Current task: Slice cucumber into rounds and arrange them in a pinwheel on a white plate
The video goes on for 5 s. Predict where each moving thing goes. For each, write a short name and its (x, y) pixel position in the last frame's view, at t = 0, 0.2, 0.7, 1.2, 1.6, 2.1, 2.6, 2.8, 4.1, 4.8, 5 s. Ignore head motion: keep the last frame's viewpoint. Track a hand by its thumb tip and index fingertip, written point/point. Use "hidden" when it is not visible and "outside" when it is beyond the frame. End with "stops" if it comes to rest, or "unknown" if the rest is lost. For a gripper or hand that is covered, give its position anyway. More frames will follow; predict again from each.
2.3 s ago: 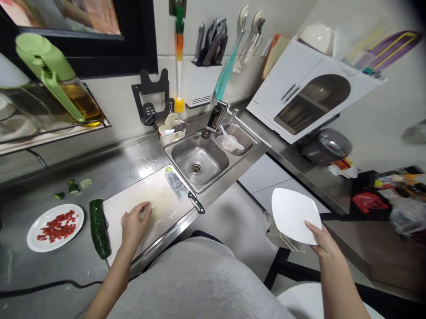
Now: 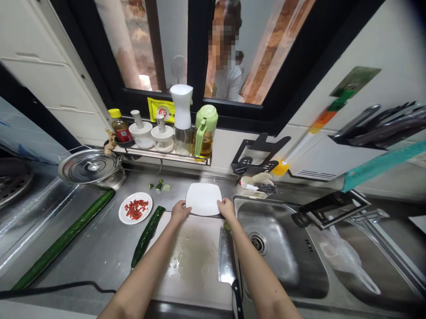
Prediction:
short cut cucumber: (147, 237) (147, 237) (147, 237) (147, 237) (147, 237) (154, 222) (155, 227) (167, 244) (180, 261) (176, 258) (177, 256)
black-handled kitchen knife: (229, 269) (229, 269) (229, 269) (229, 269) (229, 269) (228, 271) (228, 269) (226, 267) (215, 256) (193, 262) (193, 262)
left hand: (193, 207)/(189, 204) (189, 208)/(188, 205) (188, 209)/(187, 205) (189, 208)/(184, 198) (170, 225)/(170, 216) (157, 233)/(152, 217) (153, 238)/(153, 221) (161, 255)/(166, 236) (178, 268)/(185, 251) stops
right hand: (219, 201)/(219, 203) (218, 202)/(218, 204) (217, 203)/(218, 205) (217, 203)/(221, 204) (237, 231)/(236, 235) (238, 277)/(240, 279) (230, 284)/(236, 281) (228, 283)/(236, 281) (220, 275)/(223, 274) (200, 286)/(200, 284) (203, 290)/(198, 285)

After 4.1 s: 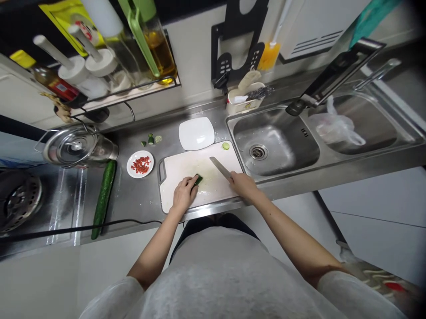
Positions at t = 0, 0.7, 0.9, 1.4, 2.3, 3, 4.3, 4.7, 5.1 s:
short cut cucumber: (196, 183) (192, 182) (192, 180) (192, 180) (193, 176) (195, 174) (190, 180) (177, 187) (177, 187)
black-handled kitchen knife: (223, 170) (206, 180) (206, 180) (204, 180) (205, 180) (206, 180) (213, 176) (215, 179) (214, 181)
left hand: (196, 187)/(197, 176) (195, 187)/(197, 176) (195, 186)/(197, 177) (196, 186)/(197, 177) (196, 186)/(198, 177) (196, 186)/(198, 176) (190, 181)/(187, 171) (200, 180)/(197, 176) (193, 172)/(192, 173)
right hand: (230, 179)/(233, 179) (215, 190)/(216, 190) (219, 191)/(215, 191) (218, 190)/(215, 191) (220, 191)/(214, 191) (222, 192)/(216, 190) (228, 183)/(223, 179) stops

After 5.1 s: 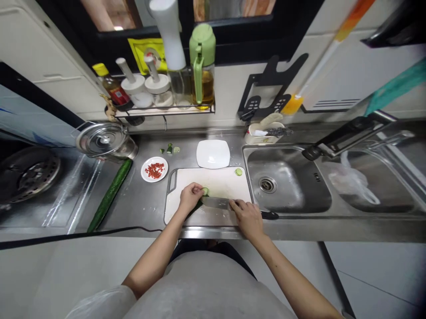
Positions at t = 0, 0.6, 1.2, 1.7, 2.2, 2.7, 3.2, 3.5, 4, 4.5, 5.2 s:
short cut cucumber: (196, 206) (196, 206) (206, 196) (207, 197) (207, 194) (207, 192) stops
black-handled kitchen knife: (221, 204) (231, 196) (225, 195) (215, 200) (213, 201) stops
thin cucumber round: (205, 191) (187, 175) stops
left hand: (204, 190)/(202, 190) (184, 176)/(185, 174) (203, 203)/(206, 194) stops
right hand: (238, 209)/(230, 201) (240, 206)/(236, 200) (232, 207)/(231, 205) (227, 218)/(223, 214) (228, 218)/(220, 214) (227, 218)/(221, 215) (225, 219)/(220, 217) (224, 218)/(219, 216) (224, 216)/(219, 214) stops

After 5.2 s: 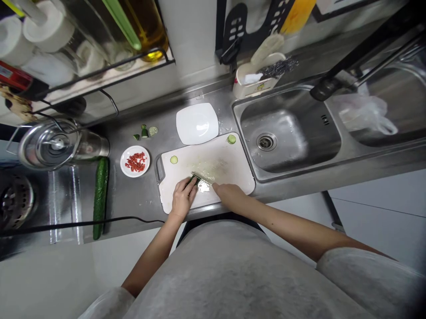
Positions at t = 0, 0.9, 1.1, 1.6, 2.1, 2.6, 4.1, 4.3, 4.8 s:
short cut cucumber: (191, 181) (190, 187) (188, 192) (179, 204) (179, 204) (179, 204) (191, 186) (191, 184) (191, 182)
black-handled kitchen knife: (206, 180) (206, 179) (211, 177) (219, 183) (224, 179) (228, 171) (209, 185) stops
thin cucumber round: hidden hidden (200, 171) (203, 180) (181, 160) stops
left hand: (195, 187)/(196, 177) (195, 187)/(196, 178) (191, 184)/(190, 176) (201, 182)/(201, 179) (178, 162)/(179, 159) (175, 160)/(175, 158) (193, 185)/(196, 179) stops
right hand: (222, 192)/(216, 191) (222, 192)/(216, 189) (229, 186)/(221, 179) (235, 186)/(222, 177) (244, 185)/(233, 176) (236, 182)/(234, 180) (227, 198)/(222, 199) stops

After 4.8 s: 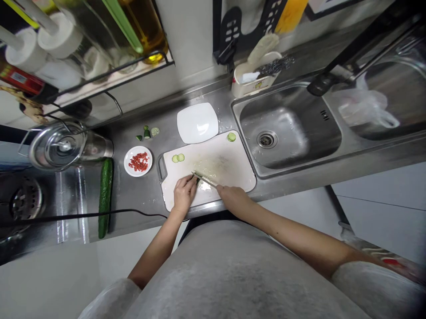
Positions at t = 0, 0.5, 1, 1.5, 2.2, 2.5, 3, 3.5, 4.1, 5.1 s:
short cut cucumber: (193, 178) (193, 178) (193, 178) (194, 177) (191, 183) (191, 185) (191, 192) (191, 192) (191, 192) (192, 180)
black-handled kitchen knife: (209, 181) (207, 179) (206, 178) (207, 178) (211, 177) (219, 181) (223, 185) (228, 179) (232, 169) (210, 180)
thin cucumber round: hidden hidden hidden hidden (199, 173) (204, 178) (204, 174) (186, 162) (183, 156) (183, 157)
left hand: (195, 183)/(198, 177) (195, 183)/(198, 177) (195, 183)/(199, 177) (196, 183)/(199, 177) (191, 180)/(191, 172) (203, 182)/(200, 173) (205, 177)/(202, 176) (183, 162)/(184, 159) (180, 160)/(179, 155) (194, 183)/(197, 177)
right hand: (226, 194)/(221, 194) (224, 190)/(219, 191) (223, 189)/(219, 191) (223, 189)/(218, 189) (230, 184)/(222, 179) (237, 185)/(226, 177) (244, 188)/(230, 180) (249, 186)/(238, 178) (243, 181)/(241, 180) (228, 194)/(223, 193)

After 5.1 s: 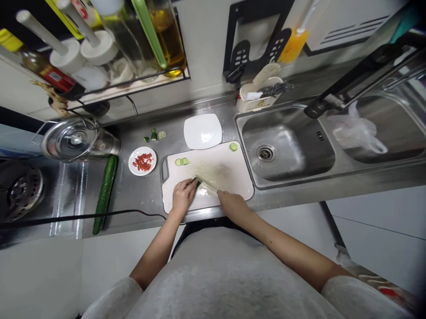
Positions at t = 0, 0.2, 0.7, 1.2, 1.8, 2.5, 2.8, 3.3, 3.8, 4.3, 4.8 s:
short cut cucumber: (193, 183) (193, 182) (193, 182) (193, 182) (193, 182) (193, 182) (192, 182) (192, 185) (198, 187) (191, 191) (191, 191)
black-handled kitchen knife: (210, 185) (208, 185) (208, 185) (207, 184) (206, 182) (205, 183) (205, 183) (211, 181) (220, 182) (230, 176) (231, 179)
thin cucumber round: hidden hidden hidden hidden hidden hidden hidden (202, 176) (207, 181) (190, 163) (189, 161)
left hand: (194, 187)/(198, 181) (194, 187)/(198, 181) (194, 186)/(198, 181) (195, 187)/(198, 182) (195, 187)/(199, 182) (195, 187)/(198, 182) (195, 187)/(198, 182) (196, 186)/(193, 174) (207, 187)/(208, 184) (186, 162)/(187, 164) (184, 159)/(185, 160)
right hand: (226, 200)/(221, 199) (225, 199)/(220, 200) (222, 197)/(218, 198) (221, 196)/(217, 197) (220, 194)/(216, 196) (219, 195)/(216, 195) (219, 193)/(215, 195) (227, 191)/(222, 190) (235, 186)/(227, 179) (245, 184)/(239, 178) (244, 187)/(239, 180)

